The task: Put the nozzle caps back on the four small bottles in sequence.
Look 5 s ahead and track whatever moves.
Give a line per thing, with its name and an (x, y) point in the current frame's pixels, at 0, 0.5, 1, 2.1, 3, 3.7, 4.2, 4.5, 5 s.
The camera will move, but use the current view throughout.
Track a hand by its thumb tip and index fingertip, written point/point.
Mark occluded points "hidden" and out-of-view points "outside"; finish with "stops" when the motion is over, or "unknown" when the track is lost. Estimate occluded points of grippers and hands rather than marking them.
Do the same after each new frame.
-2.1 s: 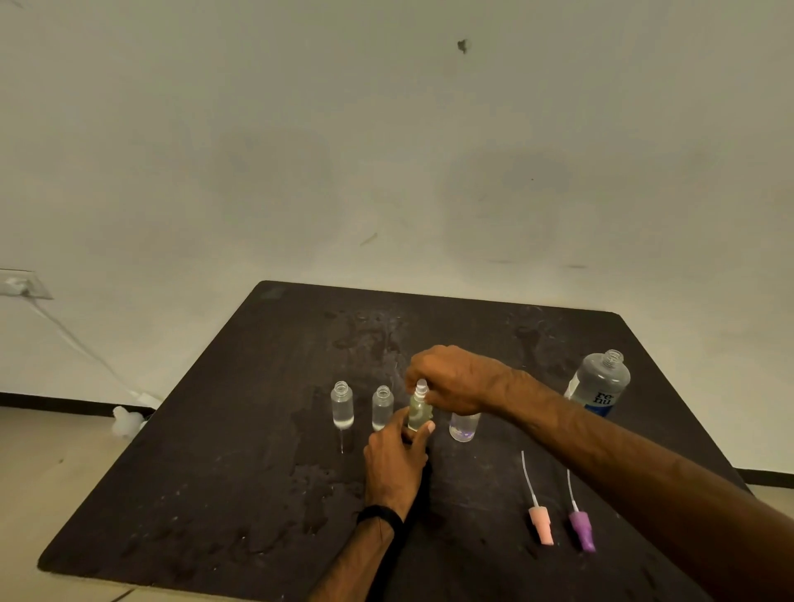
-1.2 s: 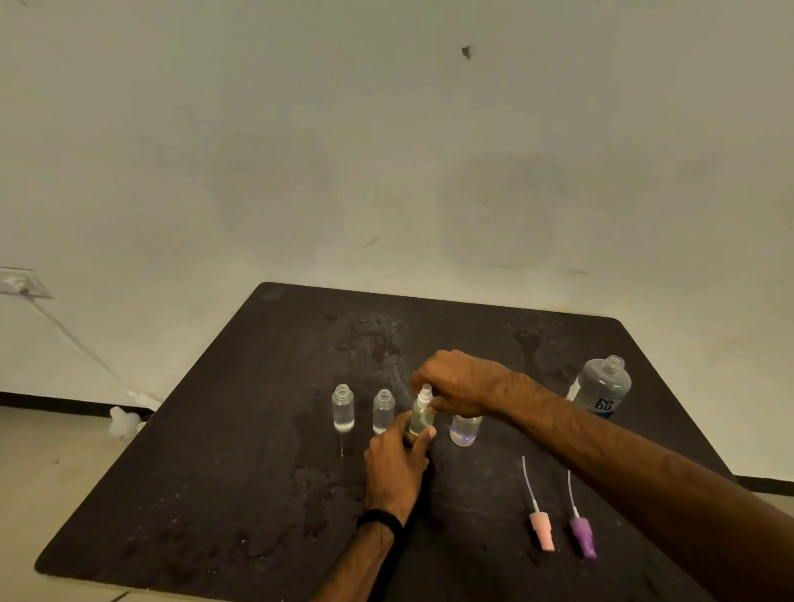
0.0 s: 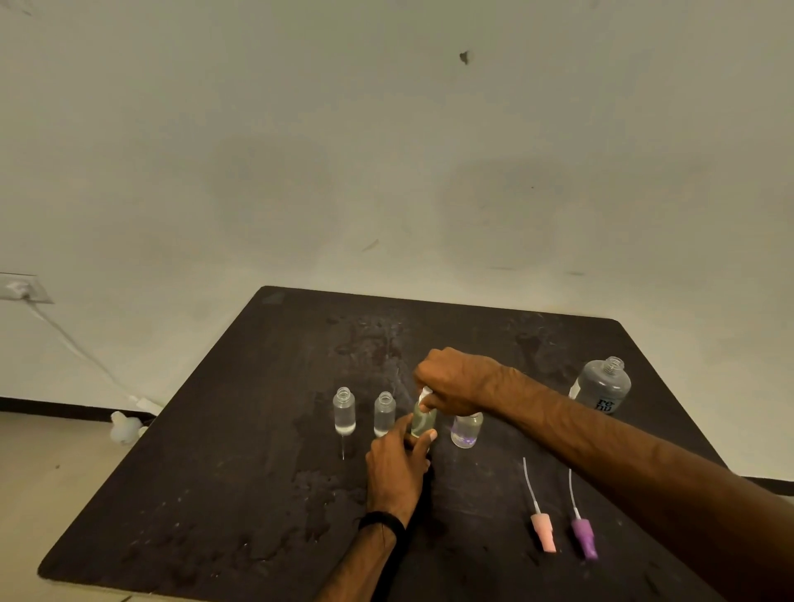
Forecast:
white spray nozzle: (426, 397) (426, 401) (425, 399) (444, 395) stops
purple spray nozzle: (584, 536) (584, 536) (584, 536) (589, 546) (508, 360) (398, 357) (388, 393) stops
left hand: (433, 426)/(426, 416) (433, 427)/(428, 418) (434, 427)/(424, 414) (391, 447)/(377, 436) (401, 425)/(382, 403) (397, 423)/(385, 409) stops
right hand: (415, 401)/(425, 386) (424, 405)/(423, 396) (417, 401)/(430, 388) (576, 522)/(585, 519) (502, 374)/(493, 353) (392, 368)/(385, 358) (387, 395)/(378, 392) (376, 401)/(385, 394) (385, 393)/(379, 388)

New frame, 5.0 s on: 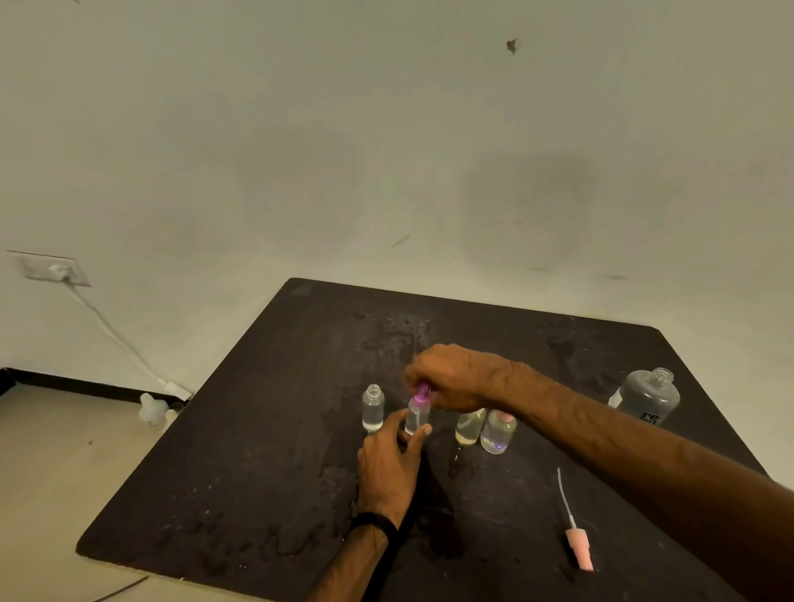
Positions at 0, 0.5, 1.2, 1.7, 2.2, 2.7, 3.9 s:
pink spray nozzle: (579, 547) (579, 547) (579, 547) (579, 547) (579, 547) (583, 541) (382, 346)
left hand: (429, 423)/(415, 410) (429, 423)/(417, 411) (432, 422)/(420, 412) (431, 421)/(419, 417) (432, 426)/(424, 419) (400, 444)/(380, 446) (387, 415)/(374, 413)
right hand: (418, 392)/(411, 387) (417, 408)/(411, 390) (408, 401)/(430, 391) (418, 398)/(422, 392) (435, 397)/(451, 367) (563, 547)/(581, 530) (378, 356)/(371, 342)

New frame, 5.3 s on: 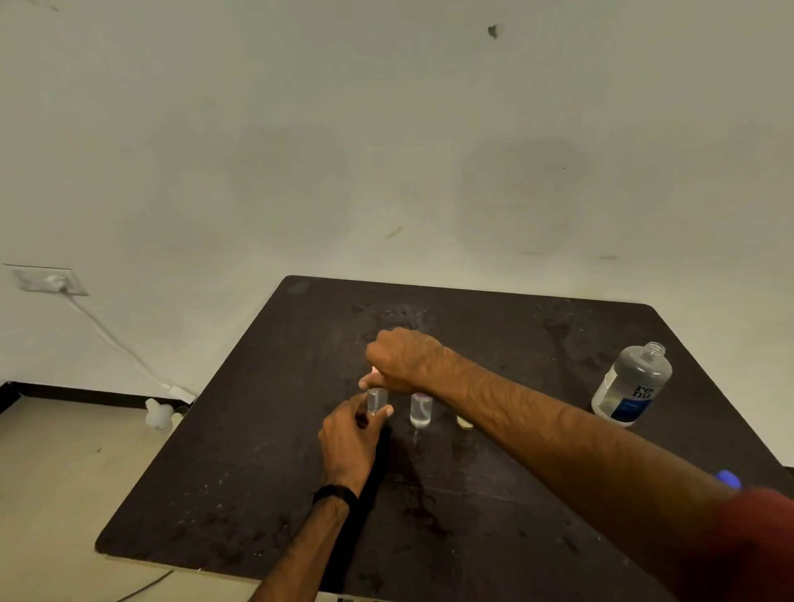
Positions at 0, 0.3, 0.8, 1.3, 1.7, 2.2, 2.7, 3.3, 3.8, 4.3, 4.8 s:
white spray nozzle: (477, 378) (477, 378) (477, 378) (477, 378) (477, 378) (477, 378) (477, 378) (477, 378) (472, 378) (457, 372) (441, 325)
purple spray nozzle: (425, 383) (425, 383) (425, 383) (425, 383) (425, 383) (425, 383) (425, 383) (425, 383) (431, 379) (434, 371) (425, 328)
pink spray nozzle: (375, 371) (378, 378) (376, 380) (374, 383) (377, 377) (380, 374) (380, 375) (381, 376) (405, 377) (410, 375) (403, 333)
small bottle of yellowish liquid: (465, 421) (465, 421) (465, 421) (465, 421) (465, 421) (465, 421) (465, 421) (465, 421) (468, 403) (454, 394) (440, 347)
small clear spray bottle: (421, 410) (421, 410) (421, 410) (421, 410) (421, 410) (421, 410) (421, 410) (421, 410) (427, 403) (431, 395) (422, 352)
small clear spray bottle: (376, 400) (376, 399) (378, 400) (379, 403) (378, 403) (380, 403) (382, 401) (383, 398) (406, 397) (409, 393) (404, 349)
small bottle with pink flip cap: (512, 408) (512, 408) (512, 408) (512, 408) (512, 408) (512, 408) (512, 408) (505, 405) (498, 403) (480, 393) (462, 345)
left hand: (390, 405)/(381, 408) (391, 405)/(381, 405) (393, 404)/(383, 403) (393, 405)/(385, 401) (392, 405)/(380, 409) (399, 413)/(381, 397) (393, 419)/(370, 366) (412, 422)/(399, 373) (434, 417)/(427, 381) (432, 408)/(432, 382) (424, 360)/(424, 340)
right hand: (361, 383)/(384, 365) (378, 384)/(369, 370) (381, 379)/(374, 372) (380, 377)/(374, 371) (372, 382)/(383, 369) (371, 382)/(382, 360) (515, 357)/(521, 313) (493, 430)/(491, 384) (467, 422)/(466, 386) (452, 410)/(451, 380) (437, 359)/(438, 336)

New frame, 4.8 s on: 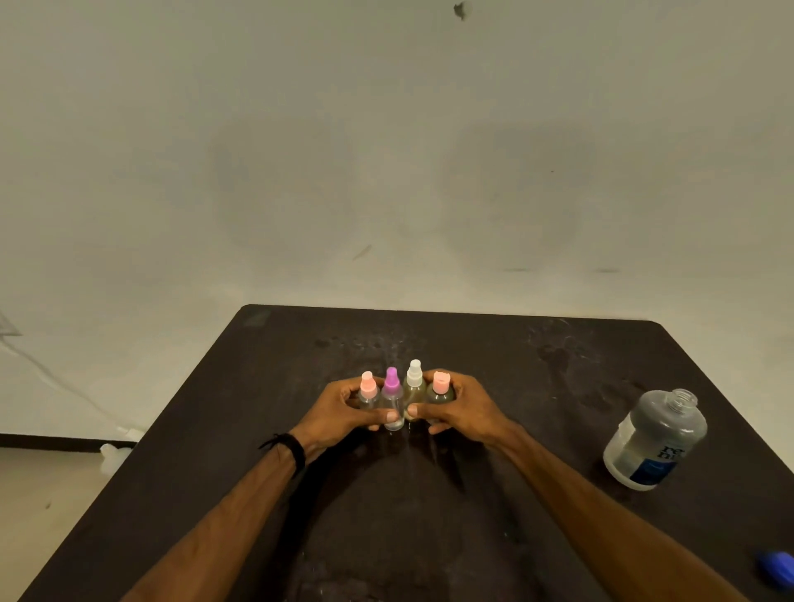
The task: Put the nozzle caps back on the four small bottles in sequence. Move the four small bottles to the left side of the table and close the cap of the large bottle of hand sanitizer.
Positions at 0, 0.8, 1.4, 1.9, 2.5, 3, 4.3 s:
white spray nozzle: (414, 370) (398, 311) stops
purple spray nozzle: (392, 377) (378, 312) stops
pink spray nozzle: (367, 382) (359, 315) stops
small bottle of yellowish liquid: (414, 396) (398, 335) stops
small clear spray bottle: (392, 405) (380, 337) stops
small clear spray bottle: (368, 402) (361, 336) stops
small bottle with pink flip cap: (440, 395) (419, 332) (418, 332) (416, 338) stops
blue bottle cap: (778, 568) (778, 568) (778, 568) (778, 568) (778, 568) outside (678, 388)
left hand: (394, 416)/(395, 388) (378, 343)/(383, 332) (375, 344)/(383, 328) (356, 353)/(342, 309) (395, 380)/(387, 365) (687, 524)/(610, 422) (711, 454)/(661, 399)
right hand: (411, 413)/(412, 381) (396, 344)/(397, 325) (395, 345)/(398, 328) (411, 353)/(434, 322) outside (782, 574)/(762, 526) (694, 398)/(659, 375)

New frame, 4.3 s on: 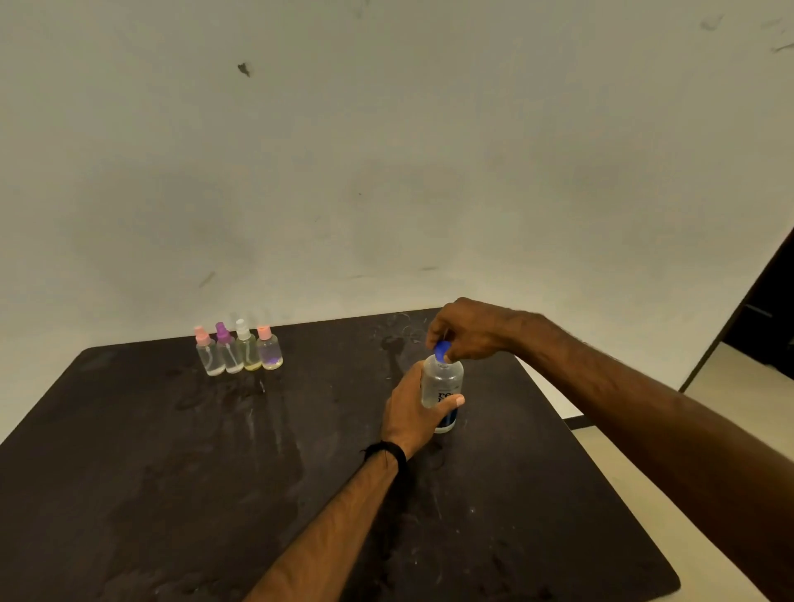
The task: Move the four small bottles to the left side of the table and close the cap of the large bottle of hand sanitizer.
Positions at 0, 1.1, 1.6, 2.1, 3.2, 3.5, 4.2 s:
large hand sanitizer bottle: (442, 392) (442, 392) (442, 393) (441, 392) (399, 347) (389, 325) (386, 319)
blue bottle cap: (442, 350) (442, 344) (442, 350) (444, 348) (398, 312) (388, 291) (385, 287)
left hand: (464, 393)/(439, 361) (463, 395)/(444, 362) (463, 394)/(440, 362) (466, 396)/(442, 368) (398, 362)/(383, 337) (388, 339)/(374, 320) (383, 336)/(357, 315)
right hand: (447, 354)/(430, 343) (423, 356)/(449, 349) (436, 360)/(438, 350) (418, 357)/(451, 354) (403, 369)/(407, 340) (393, 343)/(397, 318) (393, 341)/(408, 312)

